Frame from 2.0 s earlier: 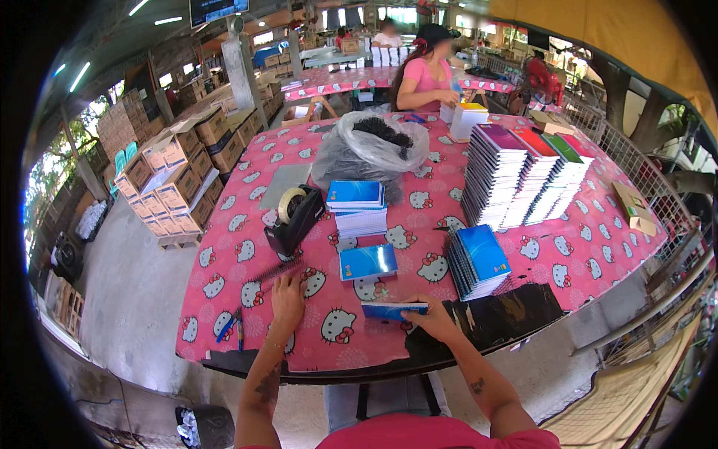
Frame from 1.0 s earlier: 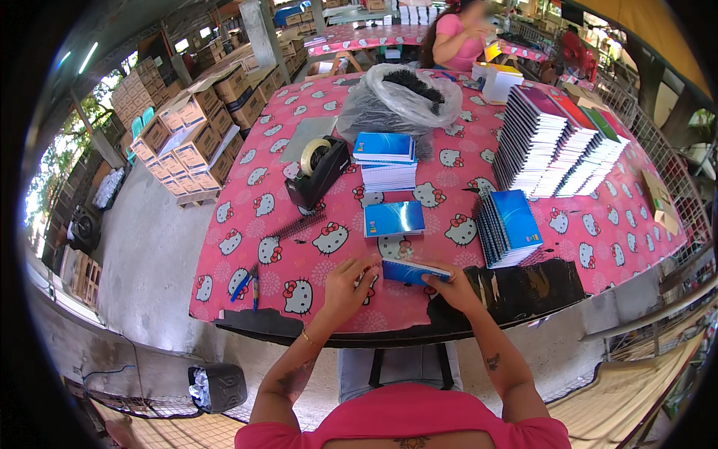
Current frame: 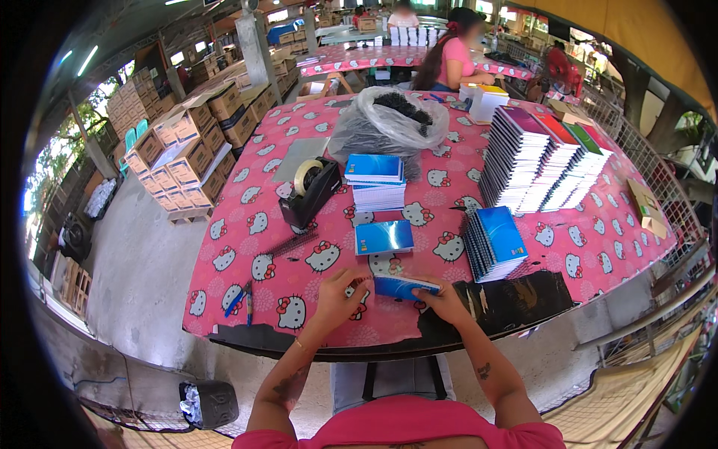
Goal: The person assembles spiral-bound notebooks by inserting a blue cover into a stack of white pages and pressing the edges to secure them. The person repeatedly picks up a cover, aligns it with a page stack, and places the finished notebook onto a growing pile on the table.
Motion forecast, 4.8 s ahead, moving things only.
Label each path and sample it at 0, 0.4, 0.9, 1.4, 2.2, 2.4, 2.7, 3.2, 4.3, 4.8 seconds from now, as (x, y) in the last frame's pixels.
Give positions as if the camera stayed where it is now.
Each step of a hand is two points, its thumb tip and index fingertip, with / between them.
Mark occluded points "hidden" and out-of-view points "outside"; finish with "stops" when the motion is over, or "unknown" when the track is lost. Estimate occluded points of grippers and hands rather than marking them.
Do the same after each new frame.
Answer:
black spiral coil: (359, 284) (357, 287) (366, 300) (364, 293) (352, 282) (363, 294) (367, 301) (368, 287) stops
left hand: (367, 283)/(365, 275) (370, 286)/(368, 271) (376, 301)/(376, 288) (375, 291)/(373, 285) (365, 279)/(365, 266) (372, 288)/(371, 273) (377, 294)/(374, 285) (379, 285)/(377, 272) (379, 293)/(381, 284) (380, 297)/(381, 288)

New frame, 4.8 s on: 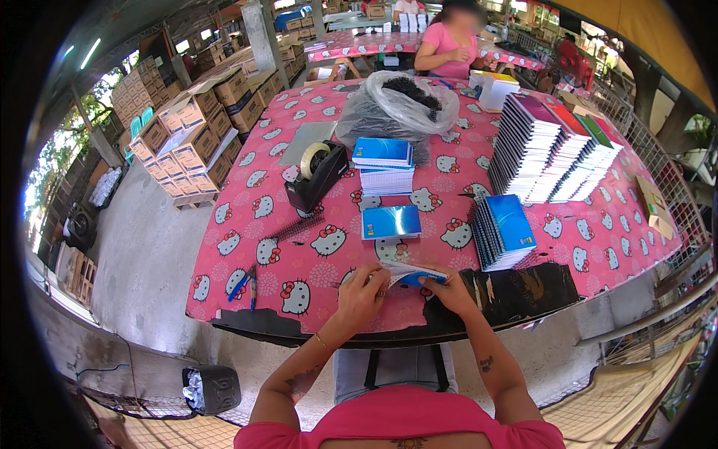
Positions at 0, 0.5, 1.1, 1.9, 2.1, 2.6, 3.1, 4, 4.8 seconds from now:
black spiral coil: (374, 277) (371, 274) (369, 266) (366, 264) (373, 268) stops
left hand: (385, 283)/(387, 274) (381, 269)/(378, 261) (379, 269)/(374, 253) (375, 268)/(375, 256) (379, 270)/(378, 260) (385, 279)/(385, 271) (377, 271)/(379, 276) (377, 274)/(375, 279) (380, 274)/(376, 272)

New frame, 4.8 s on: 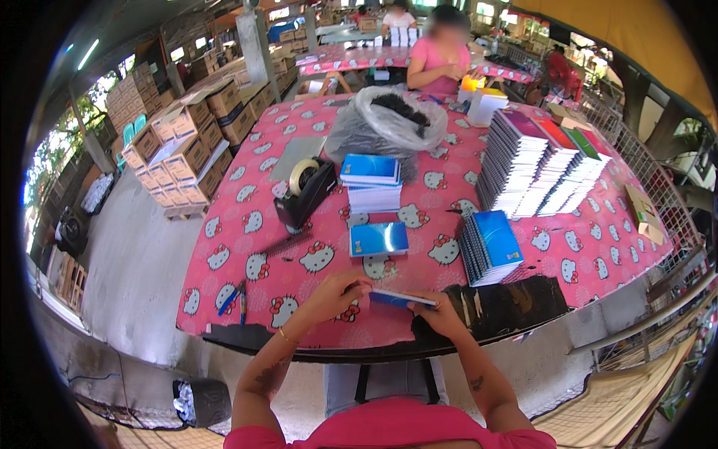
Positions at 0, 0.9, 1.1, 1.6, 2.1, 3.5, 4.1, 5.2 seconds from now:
blue notebook: (402, 300) (399, 298) (397, 298) (395, 300) (394, 304) (391, 290) (393, 295) (388, 295)
black spiral coil: (363, 287) (375, 285) (377, 285) (381, 283) (383, 288) (390, 282) (395, 289) (389, 291)
left hand: (368, 290)/(364, 288) (375, 294)/(378, 282) (377, 291)/(377, 276) (378, 287)/(380, 279) (383, 296)/(380, 278) (413, 323)/(401, 282) (403, 296)/(404, 287) (410, 308)/(412, 283)
right hand: (411, 307)/(405, 295) (409, 305)/(403, 291) (408, 304)/(403, 291) (405, 302)/(400, 287) (405, 306)/(401, 292) (402, 298)/(397, 282) (399, 303)/(395, 295) (401, 308)/(397, 298)

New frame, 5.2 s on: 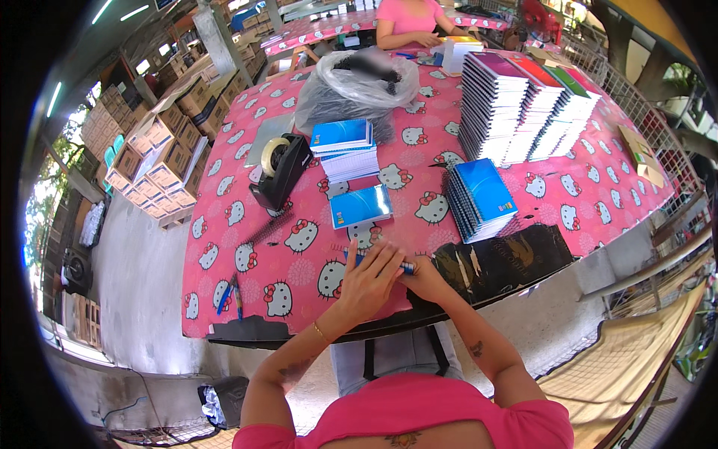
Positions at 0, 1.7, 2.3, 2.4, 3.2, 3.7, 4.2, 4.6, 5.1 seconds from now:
blue notebook: (379, 265) (484, 179) (483, 182) stops
blue notebook: (360, 205) (360, 205) (356, 205) (358, 205) (397, 259) stops
black spiral coil: (379, 260) (468, 188) (462, 189) (462, 191) (469, 191) stops
black spiral coil: hidden hidden hidden hidden (269, 221) (362, 261) (339, 258) (341, 269) (352, 254)
left hand: (402, 276)/(399, 250) (471, 168)/(472, 149) (359, 226)/(364, 212) (355, 226)/(362, 209) (280, 220)/(275, 213) (378, 269)/(384, 244) (352, 251)/(349, 230) (353, 265)/(351, 253) (358, 259)/(357, 246)
right hand: (394, 277)/(389, 266) (499, 183)/(501, 162) (460, 212)/(469, 181) (450, 220)/(458, 183) (407, 262)/(407, 247) (403, 266)/(400, 252) stops

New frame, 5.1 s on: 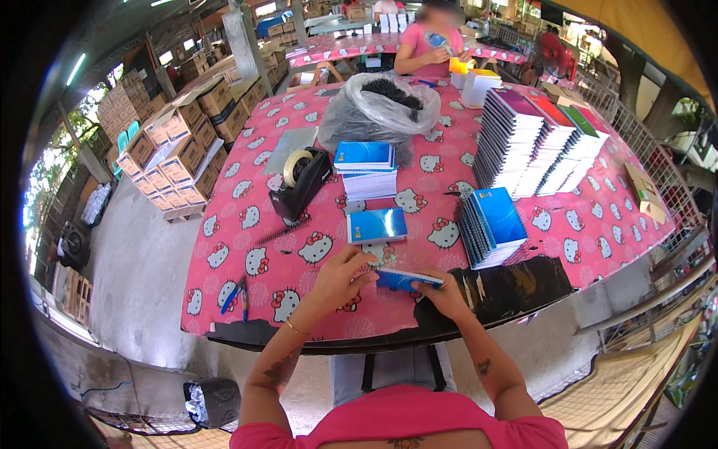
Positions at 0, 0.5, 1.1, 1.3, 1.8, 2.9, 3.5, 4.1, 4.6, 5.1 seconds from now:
blue notebook: (407, 281) (412, 282) (412, 284) (411, 289) (409, 288) (408, 292) (404, 283) (400, 289) (397, 291) (400, 296)
black spiral coil: (366, 269) (381, 265) (389, 265) (392, 272) (398, 269) (404, 278) (403, 273) (400, 281) stops
left hand: (372, 274)/(372, 262) (383, 274)/(381, 262) (392, 275)/(392, 261) (390, 279)/(387, 269) (402, 305)/(388, 268) (394, 285)/(395, 269) (419, 328)/(407, 287) (421, 315)/(409, 276) (427, 323)/(418, 285) (420, 296)/(421, 285)
right hand: (414, 285)/(411, 275) (417, 286)/(413, 276) (416, 287)/(413, 276) (416, 291)/(412, 280) (410, 286)/(407, 278) (411, 292)/(407, 282) (411, 288)/(407, 276) (410, 296)/(404, 284) (410, 298)/(407, 290) (408, 302)/(409, 288)

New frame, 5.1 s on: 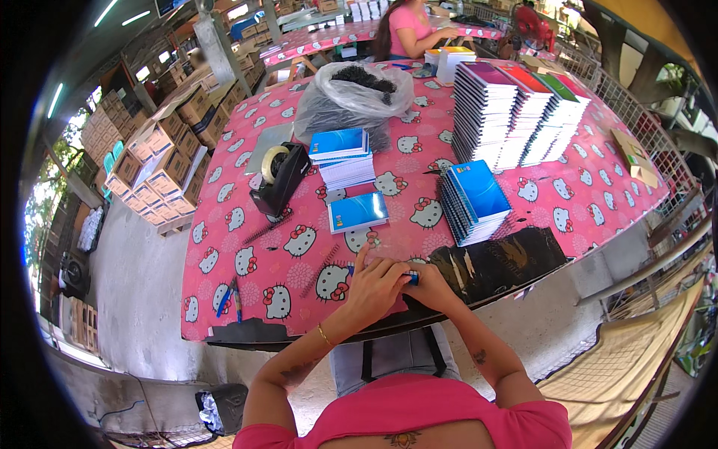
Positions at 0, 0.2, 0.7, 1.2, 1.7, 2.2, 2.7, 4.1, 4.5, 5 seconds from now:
blue notebook: (387, 280) (386, 279) (395, 280) (476, 189) stops
blue notebook: (358, 211) (358, 211) (358, 211) (358, 211) (357, 210) (356, 206) (395, 254) (394, 256) (397, 260) (401, 262)
black spiral coil: (387, 271) (389, 270) (399, 266) (456, 195) stops
black spiral coil: (320, 269) (320, 269) (320, 269) (320, 269) (320, 269) (320, 269) (320, 269) (338, 264) (351, 252) (367, 243)
left hand: (407, 278)/(407, 266) (408, 278)/(406, 268) (402, 277)/(404, 265) (459, 206)/(470, 200) (374, 223)/(376, 208) (355, 218)/(355, 211) (371, 259)/(362, 225) (351, 255)/(350, 254) (357, 256)/(354, 245) (382, 276)/(367, 249)
right hand: (397, 285)/(397, 271) (418, 278)/(415, 264) (418, 268)/(424, 262) (487, 221)/(502, 192) (534, 229)/(544, 209) (401, 254)/(401, 237) (413, 260)/(412, 245) (403, 261)/(398, 250) stops

